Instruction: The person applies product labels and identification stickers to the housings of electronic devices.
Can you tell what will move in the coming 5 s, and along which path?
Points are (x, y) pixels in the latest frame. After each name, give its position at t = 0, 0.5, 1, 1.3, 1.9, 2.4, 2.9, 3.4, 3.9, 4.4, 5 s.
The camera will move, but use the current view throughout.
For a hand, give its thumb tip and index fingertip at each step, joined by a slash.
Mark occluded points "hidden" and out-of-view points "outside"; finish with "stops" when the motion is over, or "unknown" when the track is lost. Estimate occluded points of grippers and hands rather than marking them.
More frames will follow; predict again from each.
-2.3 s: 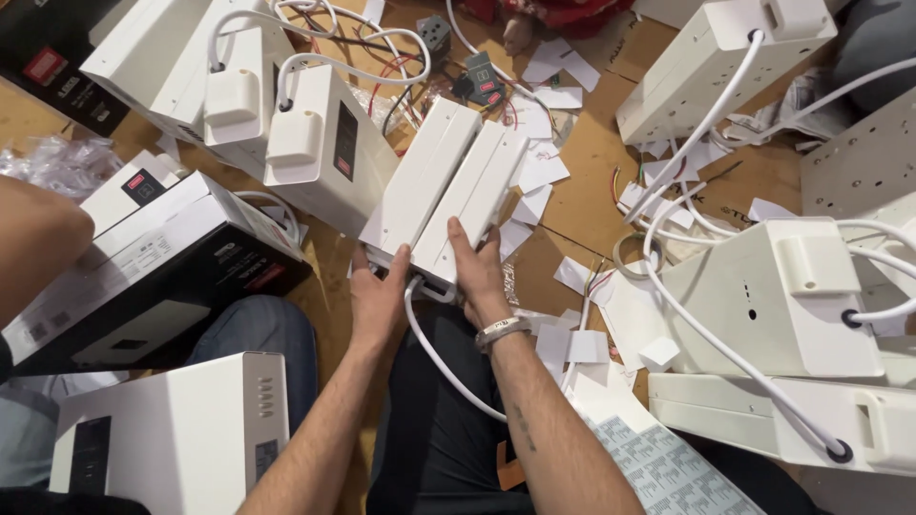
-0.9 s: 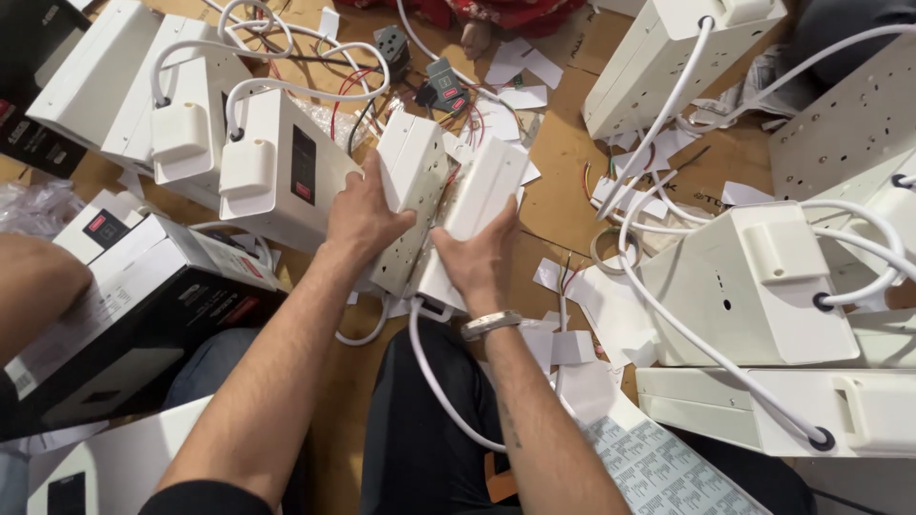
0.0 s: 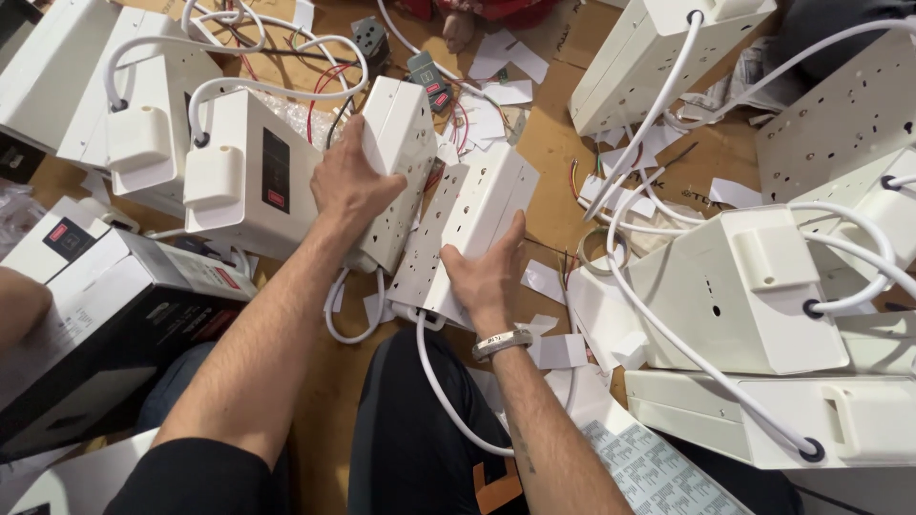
white device housing with cable: (396, 169) (390, 181) (384, 166) (392, 173) (388, 187) stops
white device housing with cable: (469, 232) (456, 212) (433, 198) (438, 215) (455, 217) stops
white device housing with vent slots: (773, 418) (773, 418) (773, 418) (773, 418) (773, 418) (789, 408) (788, 415) (785, 410) (781, 421) (643, 391) (541, 361)
sheet of grey printed labels: (651, 458) (651, 458) (651, 458) (651, 458) (651, 458) (651, 458) (651, 458) outside outside stops
left hand: (392, 178)/(358, 120) (390, 197)/(356, 135) (403, 170)/(376, 131) (403, 175)/(380, 131) (460, 265)/(421, 208) (591, 404)/(583, 371) (611, 365)/(614, 336) (569, 512)/(623, 486) outside/(736, 438) (586, 430)/(634, 352) (451, 354)/(501, 300)
right hand: (449, 249)/(523, 212) (411, 227)/(496, 185) (391, 217)/(466, 176) (426, 243)/(485, 201) (592, 484)/(599, 444) outside (890, 456)/outside outside (882, 475)/outside (684, 467)/(775, 400) (589, 463)/(652, 384)

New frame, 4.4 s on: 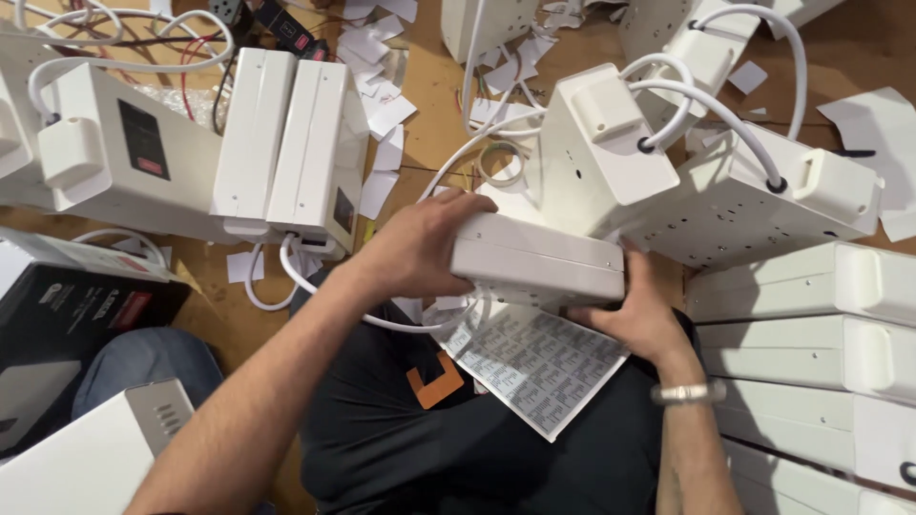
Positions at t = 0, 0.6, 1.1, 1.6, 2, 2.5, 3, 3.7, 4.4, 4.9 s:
white device housing with vent slots: (538, 262) (450, 264) (411, 258) (397, 259) (390, 254) (394, 255) (399, 269) (393, 278) (389, 280) (420, 314)
sheet of grey printed labels: (532, 360) (532, 360) (532, 360) (524, 353) (547, 342) (534, 341) (558, 305) (441, 230) (428, 227) (406, 203)
left hand: (469, 284)/(489, 207) (356, 268)/(386, 208) (441, 238)/(429, 192) (388, 181)/(384, 174) (383, 175)/(377, 168) (382, 176)/(376, 169) (377, 189)/(386, 173) (414, 186)/(413, 182) (414, 208)/(415, 197) (420, 198)/(418, 202)
right hand: (574, 307)/(631, 231) (486, 317)/(519, 237) (375, 286)/(431, 210) (533, 307)/(545, 294) (576, 304)/(585, 279) (545, 289)/(538, 280) (590, 280)/(600, 245) (505, 216)/(523, 190) (473, 176)/(485, 119) (442, 167)/(456, 128)

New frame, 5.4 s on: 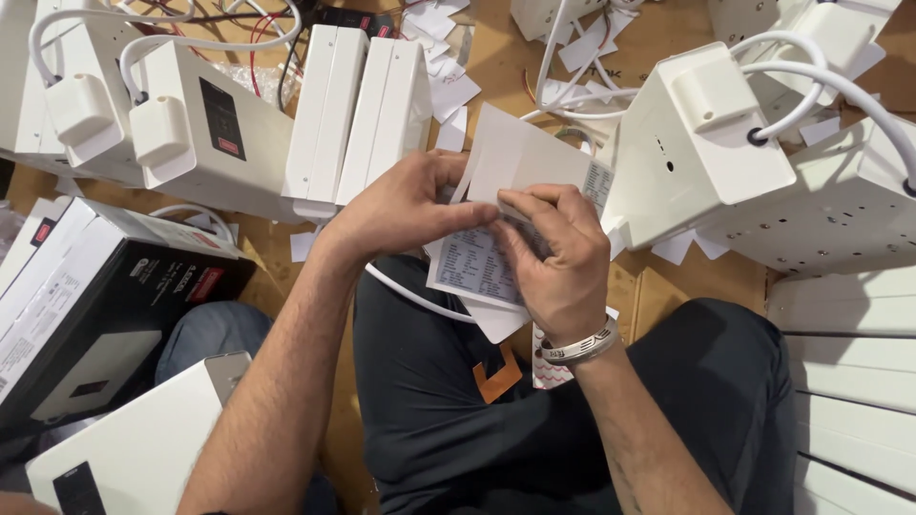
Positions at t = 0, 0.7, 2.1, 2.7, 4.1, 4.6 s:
white device housing with vent slots: (490, 315) (490, 308) (488, 302) (494, 303) (493, 302) (494, 271)
sheet of grey printed labels: (518, 207) (523, 196) (524, 190) (525, 193) (522, 206) (573, 214)
small grey printed label: hidden hidden (487, 204) (487, 212) (574, 217) (685, 99)
left hand: (495, 215)/(501, 197) (492, 193)/(502, 188) (490, 166)/(494, 190) (490, 169)/(492, 193) (489, 167)/(489, 189) (512, 198)/(503, 187)
right hand: (490, 225)/(505, 193) (492, 222)/(512, 211) (501, 216)/(518, 212) (496, 215)/(511, 205) (582, 241)/(576, 227) (633, 193)/(688, 113)

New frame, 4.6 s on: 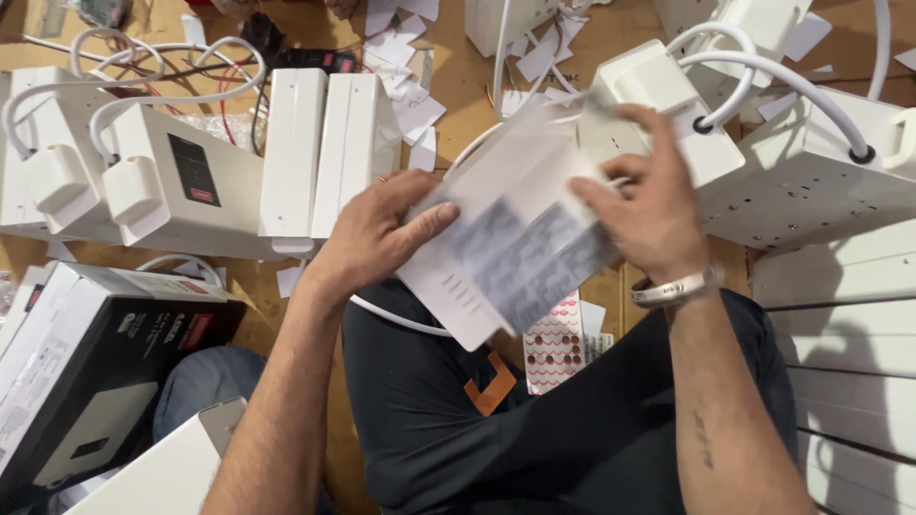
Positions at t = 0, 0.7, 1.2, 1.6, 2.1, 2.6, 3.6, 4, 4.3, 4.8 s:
white device housing with vent slots: (451, 286) (453, 280) (447, 280) (449, 269) (444, 262) (447, 264) (450, 284) (444, 285) (447, 286) (450, 290)
sheet of grey printed labels: (527, 222) (597, 226) (581, 224) (571, 222) stops
orange U-shaped alignment template: (490, 388) (490, 388) (490, 388) (490, 388) (492, 384) (627, 328) (417, 231) stops
small grey printed label: (601, 104) (625, 166) (625, 188) (594, 243) (532, 290) (641, 246) (484, 154) (472, 157) stops
left hand: (454, 216)/(450, 206) (467, 221)/(445, 201) (462, 219)/(439, 199) (411, 180)/(406, 177) (390, 175)/(394, 180) (376, 176)/(392, 181) (426, 227)/(426, 191) (417, 243)/(416, 204) (413, 238)/(422, 205) (426, 224)/(440, 201)
right hand: (571, 195)/(609, 116) (629, 216)/(639, 178) (610, 243)/(635, 204) (581, 277)/(593, 239) (504, 369)/(537, 295) (588, 320)/(631, 256) (446, 225)/(495, 157) (437, 223)/(483, 162) (437, 221)/(484, 165) (444, 215)/(483, 166)

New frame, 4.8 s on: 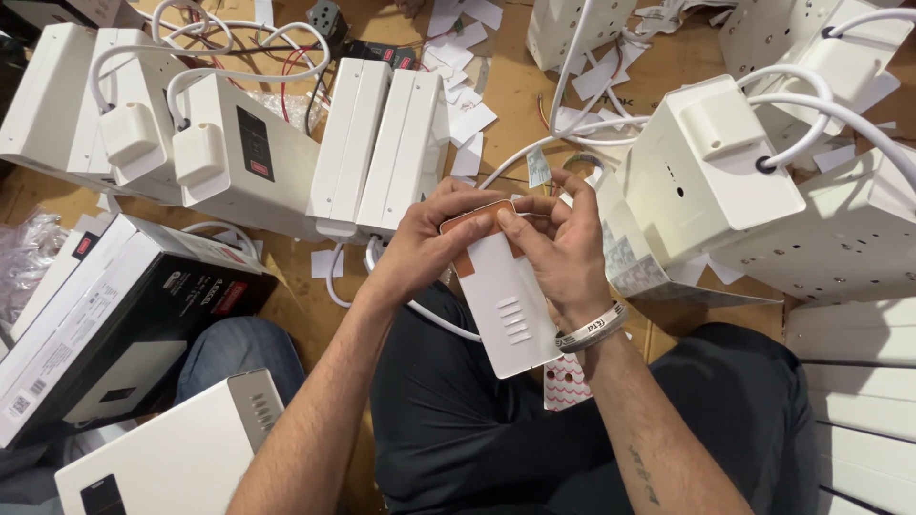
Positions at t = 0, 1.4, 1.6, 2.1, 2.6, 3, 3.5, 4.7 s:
white device housing with vent slots: (499, 289) (513, 293) (520, 301) (539, 316) (538, 315) (538, 314) (539, 312) (532, 307)
orange U-shaped alignment template: (474, 226) (505, 236) (510, 244) (528, 259) (527, 258) (524, 257) (524, 255) (513, 251)
small grey printed label: (538, 167) (578, 243) (574, 261) (533, 293) (527, 287) (527, 286) (527, 283) (513, 276)
left hand: (488, 221)/(503, 200) (498, 224)/(511, 205) (501, 233)/(512, 211) (521, 245)/(529, 222) (523, 246)/(531, 223) (525, 247)/(533, 223) (526, 247)/(534, 223) (515, 243)/(524, 220)
right hand: (507, 214)/(550, 172) (592, 254)/(598, 228) (585, 266)/(589, 241) (554, 295)/(582, 233) (545, 287)/(581, 224) (543, 286)/(581, 224) (544, 285)/(582, 219) (533, 282)/(582, 243)

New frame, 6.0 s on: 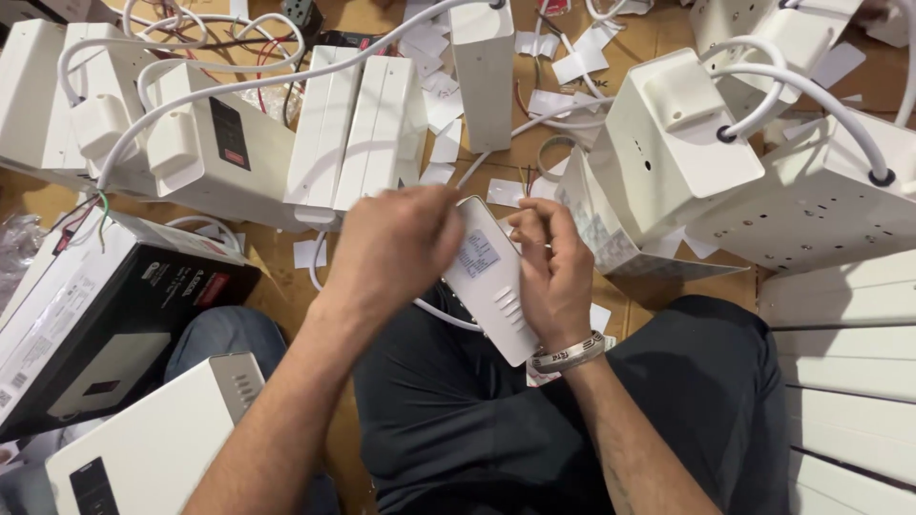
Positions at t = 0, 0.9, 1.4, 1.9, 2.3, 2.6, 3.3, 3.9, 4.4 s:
orange U-shaped alignment template: hidden (432, 167) (436, 167) (437, 168) (438, 167) (436, 166) (463, 164) (612, 258) hidden
small grey printed label: (477, 253) (470, 257) (472, 259) (474, 261) (475, 259) (474, 255) (480, 263) (468, 240) (465, 237)
left hand: (465, 220)/(447, 220) (424, 163)/(449, 174) (427, 163)/(451, 174) (430, 162)/(450, 179) (429, 162)/(453, 173) (427, 160)/(450, 176) (447, 164)/(471, 172) (464, 169)/(468, 161) (460, 166)/(462, 158)
right hand: (529, 214)/(525, 202) (485, 225)/(495, 221) (489, 230)/(497, 228) (489, 233)/(505, 236) (495, 226)/(503, 233) (456, 283)/(490, 234) (519, 239)/(517, 219) (632, 275)/(638, 254) (605, 298)/(608, 286)

